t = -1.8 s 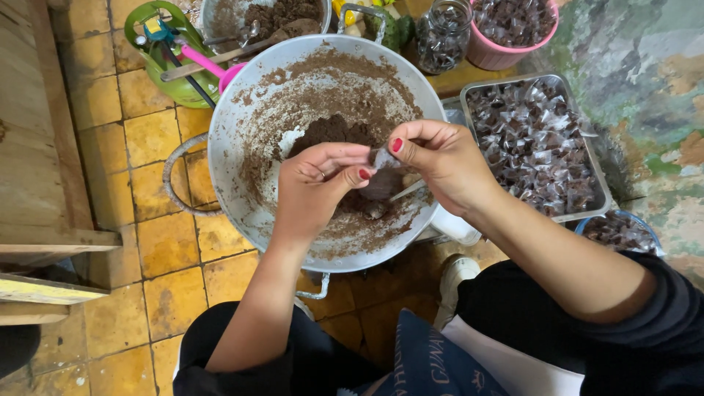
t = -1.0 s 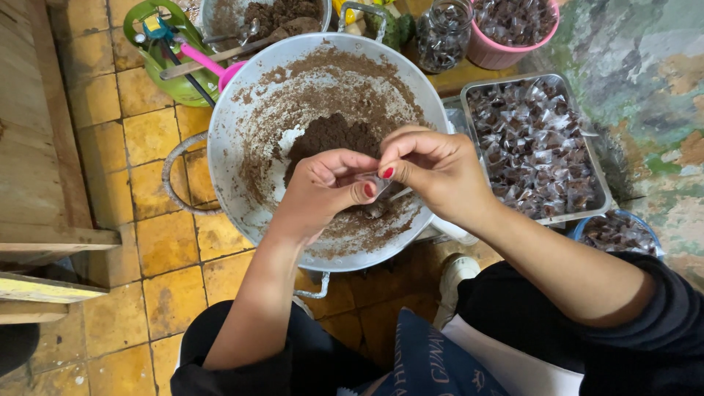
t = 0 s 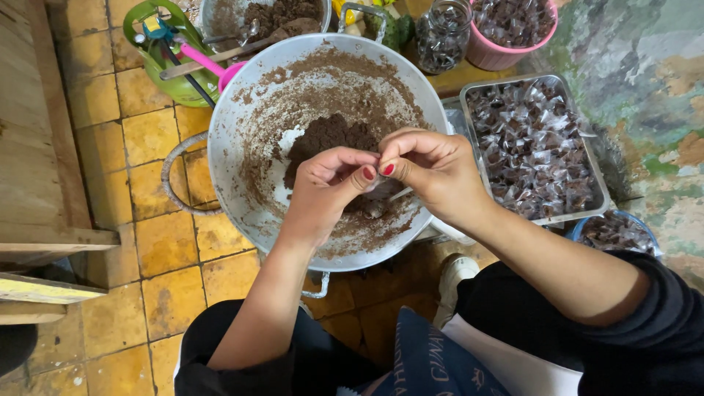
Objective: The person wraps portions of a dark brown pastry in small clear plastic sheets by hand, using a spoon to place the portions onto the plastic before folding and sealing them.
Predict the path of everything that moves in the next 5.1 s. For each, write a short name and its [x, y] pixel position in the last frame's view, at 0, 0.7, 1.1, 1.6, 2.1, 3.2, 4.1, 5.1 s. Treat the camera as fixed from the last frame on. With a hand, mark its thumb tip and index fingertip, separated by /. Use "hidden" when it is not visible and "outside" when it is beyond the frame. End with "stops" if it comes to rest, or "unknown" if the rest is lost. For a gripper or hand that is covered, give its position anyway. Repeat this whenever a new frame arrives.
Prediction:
brown pastry in clear plastic wrapper: [378, 174] [374, 168] [374, 145] [372, 148] [355, 144] [363, 149] [368, 153] [374, 147]
left hand: [370, 170]/[375, 162] [369, 169]/[373, 166] [334, 143]/[342, 143] [381, 171]/[363, 152] [344, 151]/[341, 127] [351, 155]/[355, 143] [354, 157]/[358, 144] [359, 164]/[356, 147]
right hand: [385, 167]/[383, 166] [382, 166]/[381, 165] [397, 136]/[395, 134] [395, 144]/[391, 141] [384, 176]/[367, 139] [381, 167]/[378, 142] [385, 180]/[379, 148] [386, 157]/[394, 148]

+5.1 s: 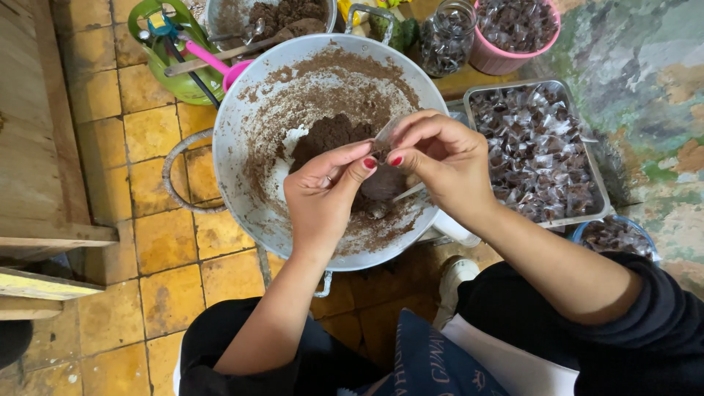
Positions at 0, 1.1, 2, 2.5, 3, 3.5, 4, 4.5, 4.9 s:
brown pastry in clear plastic wrapper: [383, 146] [391, 153] [380, 155] [380, 160] [377, 163] [377, 167] [373, 160] [392, 163] [435, 176]
left hand: [368, 163]/[365, 146] [374, 167]/[373, 154] [368, 162]/[368, 151] [367, 166]/[369, 153] [361, 174]/[370, 162] [361, 176]/[370, 167] [365, 162]/[364, 151] [380, 160]/[372, 135] [431, 177]/[429, 144]
right hand: [395, 157]/[403, 148] [400, 155]/[396, 125] [391, 160]/[388, 145] [392, 161]/[382, 149] [395, 165]/[380, 154] [397, 172]/[379, 160] [389, 168]/[377, 154] [405, 172]/[397, 149] [441, 179]/[435, 162]

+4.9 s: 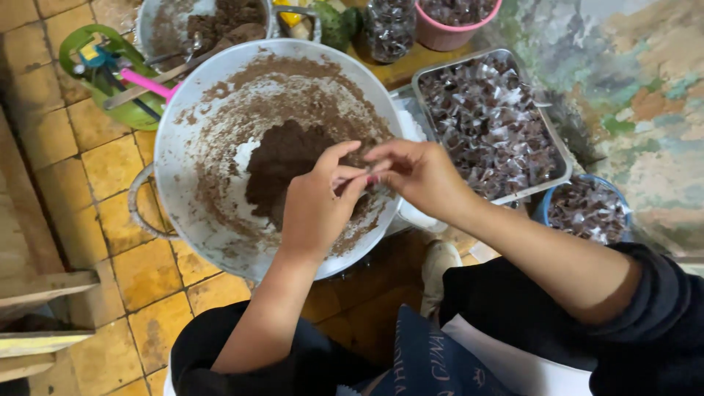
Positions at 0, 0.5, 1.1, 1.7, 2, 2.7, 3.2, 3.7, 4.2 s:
brown pastry in clear plastic wrapper: [368, 176] [421, 226] [467, 217] [469, 195] [470, 195] hidden hidden hidden hidden
clear plastic sheet for a pastry portion: hidden hidden hidden hidden hidden hidden [425, 207] [400, 228] [349, 214]
left hand: [363, 178]/[354, 145] [418, 223]/[397, 172] [426, 236]/[416, 214] [422, 268]/[424, 252] [425, 270]/[431, 253] [429, 278]/[432, 269] [413, 260]/[416, 241] [392, 224]/[363, 191] [278, 213]/[291, 208]
right hand: [377, 177]/[367, 161] [427, 227]/[417, 225] [470, 212]/[467, 212] [479, 192]/[476, 192] [474, 198]/[476, 198] [421, 212]/[421, 209] [426, 204]/[422, 210] [423, 216]/[399, 217] [374, 212]/[377, 213]

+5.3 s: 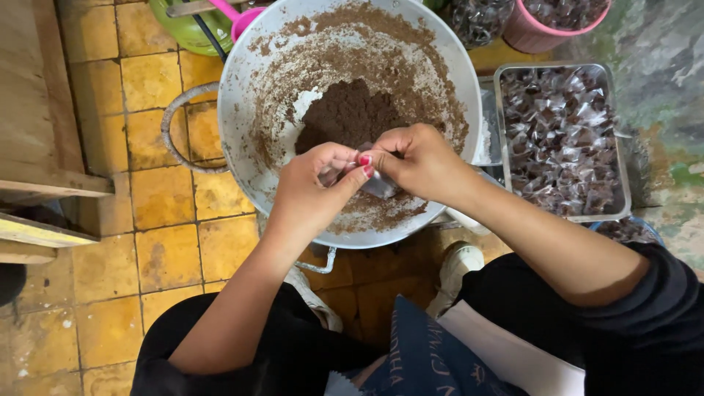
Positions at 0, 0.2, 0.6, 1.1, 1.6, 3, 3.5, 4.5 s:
clear plastic sheet for a pastry portion: [375, 174] [375, 175] [357, 153] [360, 150] [356, 144] [330, 144] [326, 129] [326, 146]
small metal spoon: [415, 171] [415, 171] [415, 171] [415, 171] [402, 173] [389, 139] [375, 143] [384, 154]
left hand: [366, 171]/[363, 163] [362, 170]/[359, 167] [341, 158]/[339, 156] [346, 152]/[347, 150] [339, 149]/[338, 146] [319, 149]/[315, 144] [312, 145]/[311, 135] [313, 158]/[313, 153]
right hand: [368, 160]/[369, 170] [368, 149]/[383, 174] [435, 179]/[423, 146] [429, 170]/[422, 166] [393, 167]/[394, 164] [411, 125]/[404, 129] [392, 137]/[383, 135] [406, 138]/[400, 141]

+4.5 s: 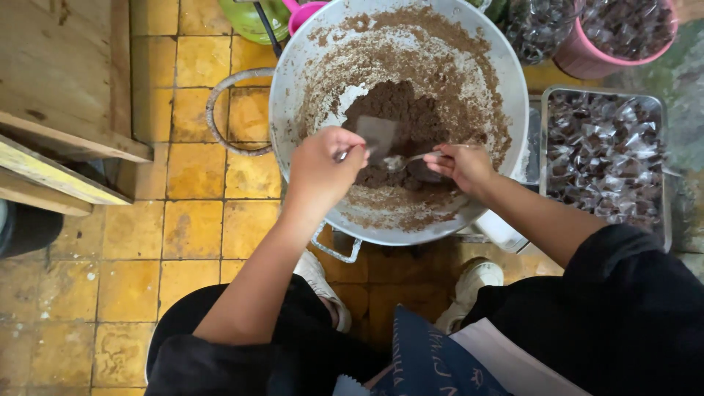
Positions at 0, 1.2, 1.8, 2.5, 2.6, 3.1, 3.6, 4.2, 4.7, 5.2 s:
clear plastic sheet for a pastry portion: [374, 137] [393, 131] [401, 145] [420, 165] [420, 168] [408, 175] [401, 176] [416, 168] [415, 167] [419, 171]
small metal spoon: [420, 157] [490, 140] [446, 167] [463, 159] [467, 159] [496, 158] stops
left hand: [360, 148]/[360, 143] [375, 142]/[382, 125] [384, 156]/[393, 137] [401, 175]/[411, 158] [403, 176]/[412, 159] [397, 175]/[401, 169] [389, 174]/[392, 168] [388, 163]/[394, 158] [393, 168]/[402, 163] [398, 176]/[409, 171]
right hand: [445, 145]/[437, 147] [510, 147]/[495, 141] [460, 161]/[452, 157] [463, 161]/[459, 162] [463, 144]/[443, 160] [425, 177]/[416, 178] [421, 180]/[406, 171] [436, 189]/[431, 149] [434, 176]/[434, 171] [432, 171]/[433, 170]

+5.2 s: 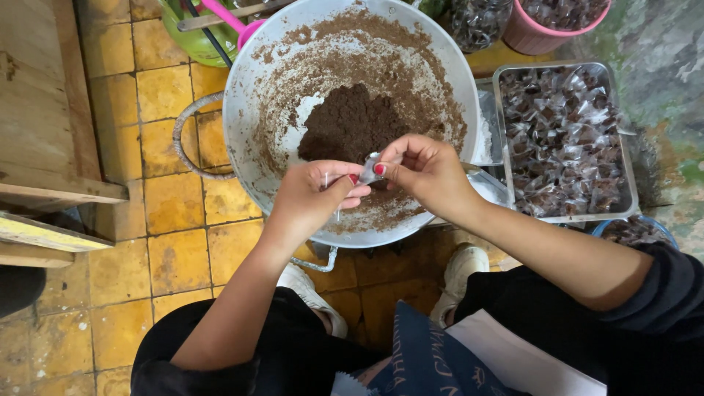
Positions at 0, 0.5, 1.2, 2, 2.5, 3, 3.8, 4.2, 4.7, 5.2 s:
clear plastic sheet for a pastry portion: [371, 171] [370, 174] [368, 172] [378, 175] [382, 182] [408, 149] [414, 155] [406, 139] [405, 128] [412, 116]
left hand: [351, 178]/[362, 171] [353, 175]/[363, 170] [363, 180]/[367, 169] [364, 177]/[366, 164] [373, 184]/[374, 171] [396, 160]/[397, 135] [402, 156]/[405, 147] [405, 153]/[393, 106] [395, 144]/[393, 132] [408, 152]/[402, 120]
right hand: [382, 168]/[383, 167] [382, 172]/[372, 160] [380, 175]/[367, 165] [395, 169]/[391, 159] [392, 181]/[386, 166] [424, 161]/[418, 142] [424, 165]/[419, 152] [431, 149]/[425, 137] [428, 144]/[423, 128] [438, 134]/[424, 127]

